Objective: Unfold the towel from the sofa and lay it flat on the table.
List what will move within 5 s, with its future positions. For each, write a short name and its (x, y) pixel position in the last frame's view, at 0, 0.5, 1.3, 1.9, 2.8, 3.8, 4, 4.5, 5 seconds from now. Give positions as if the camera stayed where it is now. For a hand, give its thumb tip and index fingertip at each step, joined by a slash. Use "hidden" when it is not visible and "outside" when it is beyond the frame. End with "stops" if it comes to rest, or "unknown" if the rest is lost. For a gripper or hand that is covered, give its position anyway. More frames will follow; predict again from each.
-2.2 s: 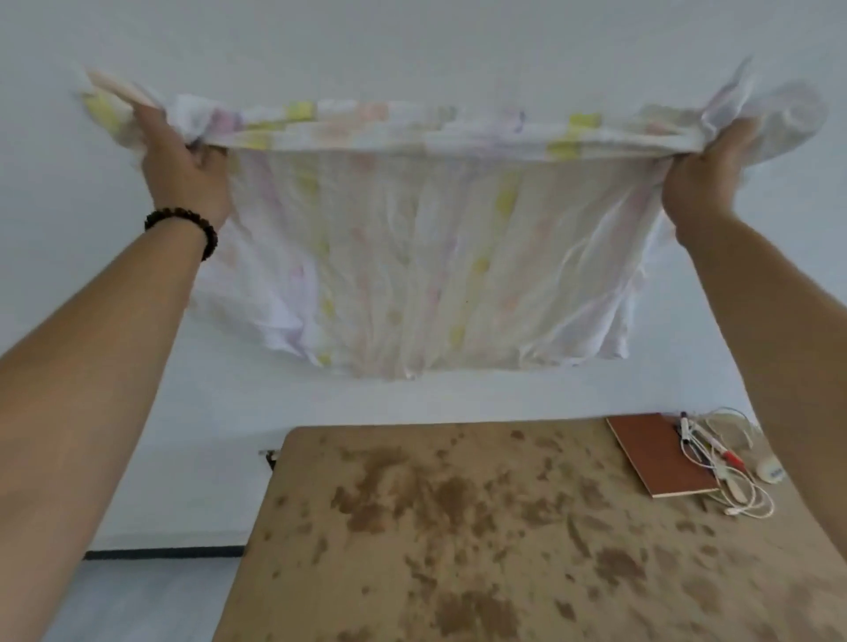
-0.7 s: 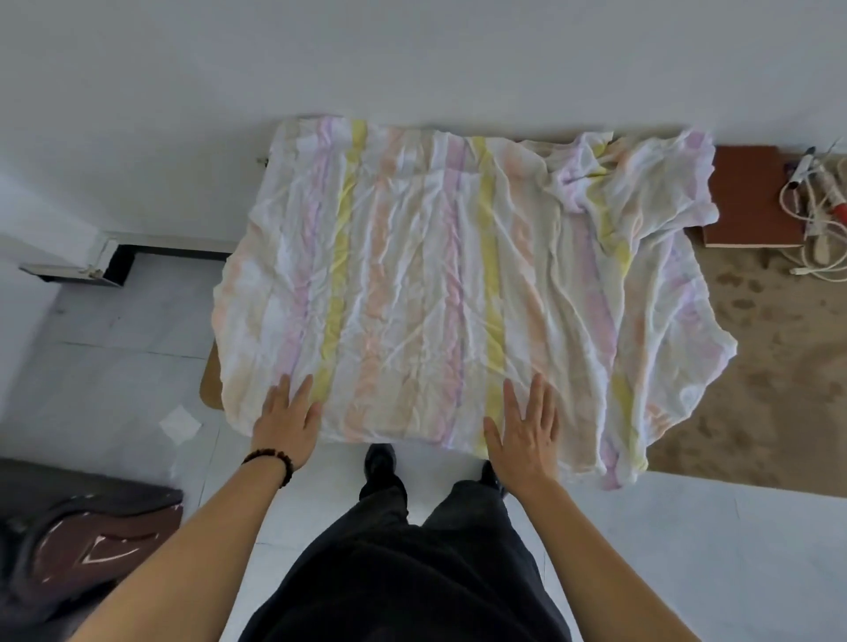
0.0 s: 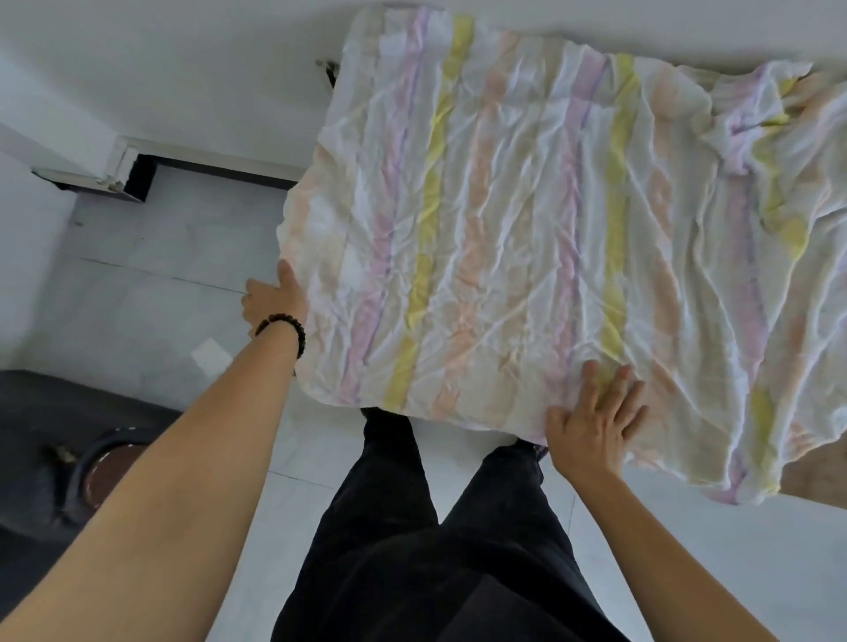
white towel with pastel stripes: (556, 252) (486, 225) (547, 201) (457, 186) (486, 202) (529, 215) (529, 216) (494, 229) (503, 221)
left hand: (285, 263)/(257, 280) (247, 255)/(257, 257) (348, 260)/(314, 217) (220, 296)/(220, 310) (311, 306)/(279, 272) (348, 218)/(325, 189) (353, 169)/(330, 179) (397, 93)/(381, 69) (408, 69)/(393, 53)
right hand: (561, 413)/(595, 368) (352, 279)/(353, 255) (432, 222)/(442, 217) (296, 175)/(307, 181) (377, 322)/(400, 270) (421, 221)/(453, 181) (456, 151)/(475, 138) (504, 96)/(535, 74) (534, 92)/(571, 68)

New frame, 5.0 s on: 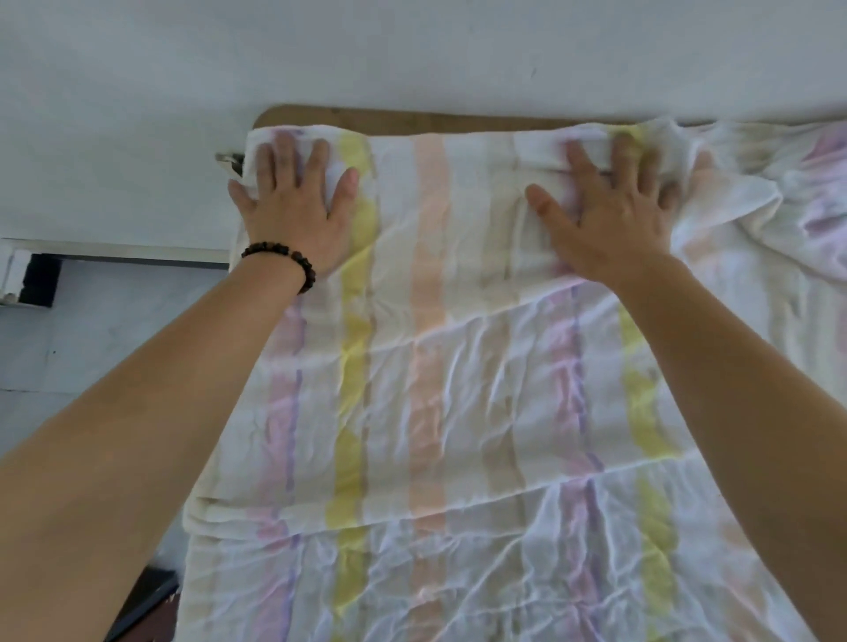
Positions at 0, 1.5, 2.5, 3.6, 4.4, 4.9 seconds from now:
white towel with pastel stripes: (516, 371) (642, 542) (805, 492) outside outside outside
left hand: (346, 176)/(320, 147) outside/(409, 616) outside outside outside outside
right hand: (538, 192)/(580, 146) outside/(583, 604) outside outside outside outside

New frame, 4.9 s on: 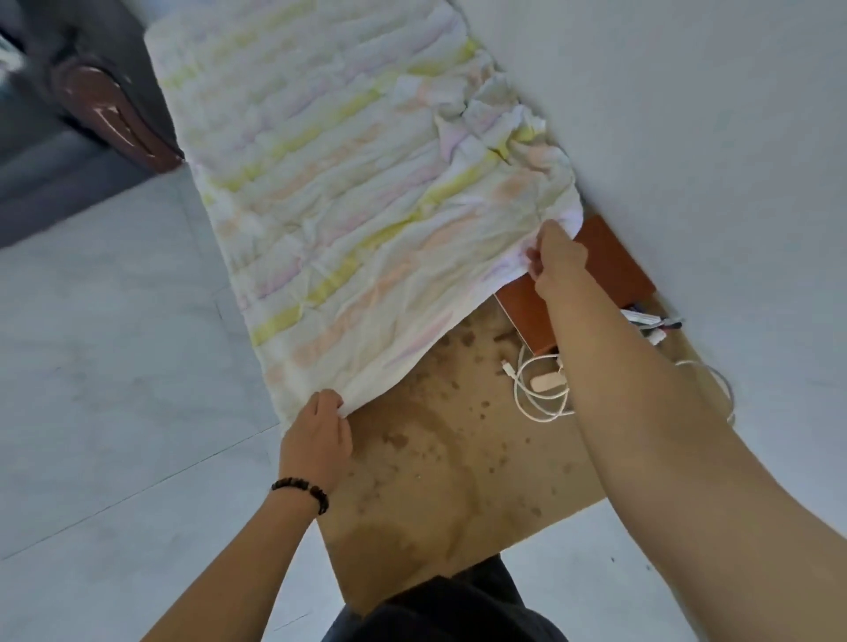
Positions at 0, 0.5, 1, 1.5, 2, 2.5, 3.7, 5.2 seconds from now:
white towel with pastel stripes: (357, 192) (310, 243) (339, 289) (371, 249) (352, 273) (384, 318) (295, 225) (289, 117)
left hand: (335, 416)/(338, 413) (233, 507)/(236, 485) (238, 550)/(251, 524) (282, 497)/(288, 482) (205, 524)/(210, 526) (253, 593)/(263, 597) (108, 408)/(112, 409) (158, 167)/(170, 176)
right hand: (537, 234)/(538, 242) (656, 229)/(658, 234) (670, 337)/(665, 316) (660, 334)/(667, 332) (672, 293)/(662, 290) (731, 382)/(751, 355) (583, 218)/(638, 187) (416, 5)/outside

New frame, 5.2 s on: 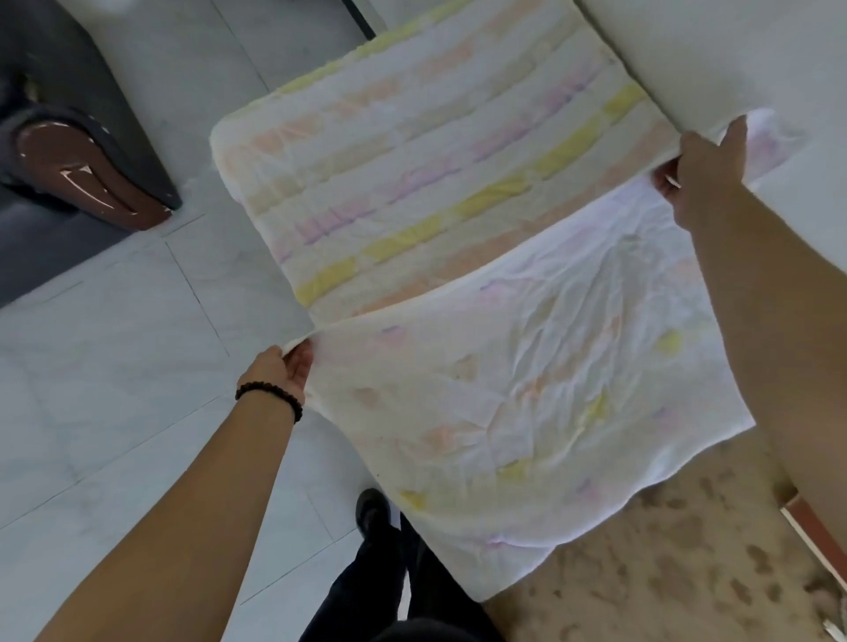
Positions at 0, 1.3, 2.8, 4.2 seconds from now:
white towel with pastel stripes: (483, 285) (487, 285) (559, 248) (549, 266)
left hand: (280, 351)/(286, 349) (412, 284)/(407, 290) (608, 271)/(601, 217) (688, 108)/(659, 97)
right hand: (686, 144)/(743, 122) (563, 203)/(568, 204) (705, 265)/(770, 281) outside

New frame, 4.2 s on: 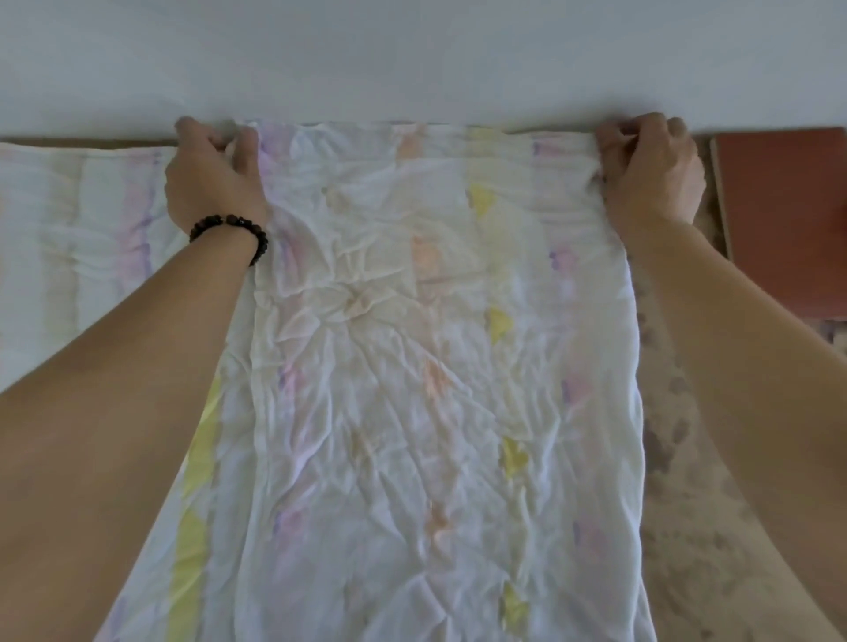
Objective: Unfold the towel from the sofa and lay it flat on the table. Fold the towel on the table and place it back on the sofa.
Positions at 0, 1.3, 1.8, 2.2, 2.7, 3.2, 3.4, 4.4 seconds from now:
white towel with pastel stripes: (344, 384) (299, 482) outside outside (211, 601) (229, 489) (234, 458) (64, 485)
left hand: (241, 123)/(211, 137) (406, 572)/(369, 492) outside outside outside outside/(41, 611) (114, 635)/(35, 607) outside
right hand: (618, 119)/(635, 131) (501, 558)/(547, 488) outside outside outside/(402, 597) (199, 567)/(193, 491) (197, 567)/(190, 489) outside

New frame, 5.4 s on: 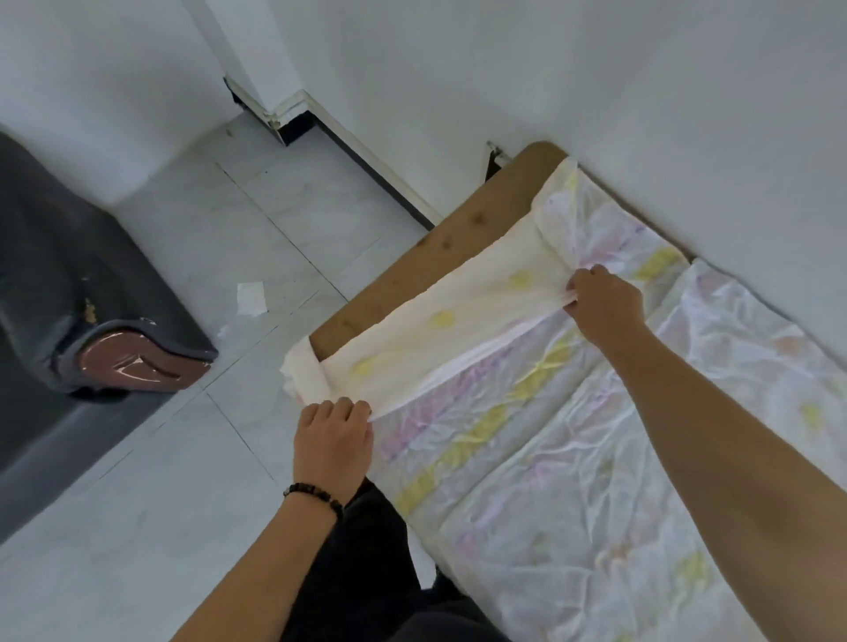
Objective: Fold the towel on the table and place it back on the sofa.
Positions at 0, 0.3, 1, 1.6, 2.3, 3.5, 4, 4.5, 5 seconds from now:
white towel with pastel stripes: (582, 397) (567, 421) (565, 443) (630, 439) (604, 414) (670, 478) (656, 488) (642, 528) (639, 563)
left hand: (353, 431)/(354, 424) (345, 444)/(348, 428) (394, 546)/(395, 529) (504, 332)/(491, 336) (489, 388)/(487, 381) (592, 592)/(598, 579) (626, 637)/(609, 629) outside/(556, 633) outside
right hand: (577, 299)/(582, 292) (576, 328)/(578, 311) (552, 315)/(562, 314) (564, 338)/(577, 328) (620, 248)/(638, 264) outside outside (762, 528)/(831, 528) (737, 536)/(769, 510)

